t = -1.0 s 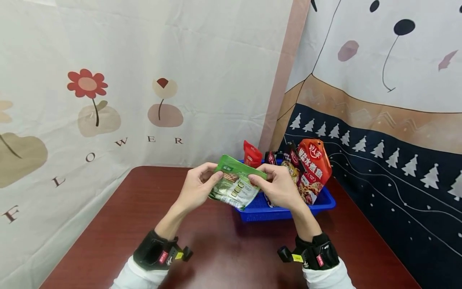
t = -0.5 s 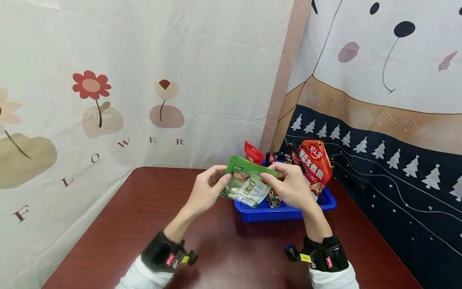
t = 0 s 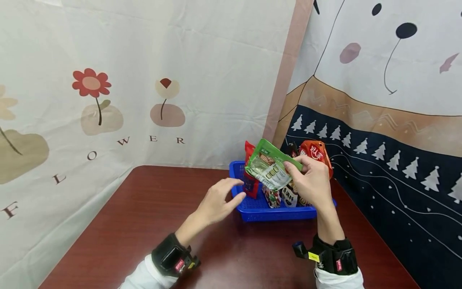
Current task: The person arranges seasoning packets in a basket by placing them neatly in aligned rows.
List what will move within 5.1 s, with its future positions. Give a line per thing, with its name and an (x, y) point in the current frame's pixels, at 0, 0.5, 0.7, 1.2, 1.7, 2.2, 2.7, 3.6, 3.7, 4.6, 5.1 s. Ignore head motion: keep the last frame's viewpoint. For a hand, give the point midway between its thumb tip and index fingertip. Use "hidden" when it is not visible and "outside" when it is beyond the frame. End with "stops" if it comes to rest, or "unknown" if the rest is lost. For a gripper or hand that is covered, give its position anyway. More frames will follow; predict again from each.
small green seasoning packet: (271, 165) (264, 169) (262, 172) (259, 176) (250, 180) (247, 181) (244, 178) (239, 173) (239, 173) (262, 176) (270, 177)
left hand: (245, 190) (253, 214) (253, 214) (253, 214) (239, 181) (241, 186) unknown
right hand: (288, 165) (280, 167) (275, 169) (270, 172) (264, 176) (261, 176) (262, 163) (250, 173) (250, 174) (266, 171) (274, 175)

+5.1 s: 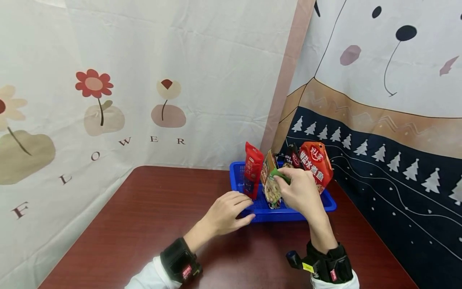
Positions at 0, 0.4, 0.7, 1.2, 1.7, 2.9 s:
small green seasoning packet: (271, 178) (267, 179) (261, 182) (254, 191) (252, 194) (252, 195)
right hand: (275, 176) (274, 177) (268, 178) (259, 189) (262, 194) (259, 195)

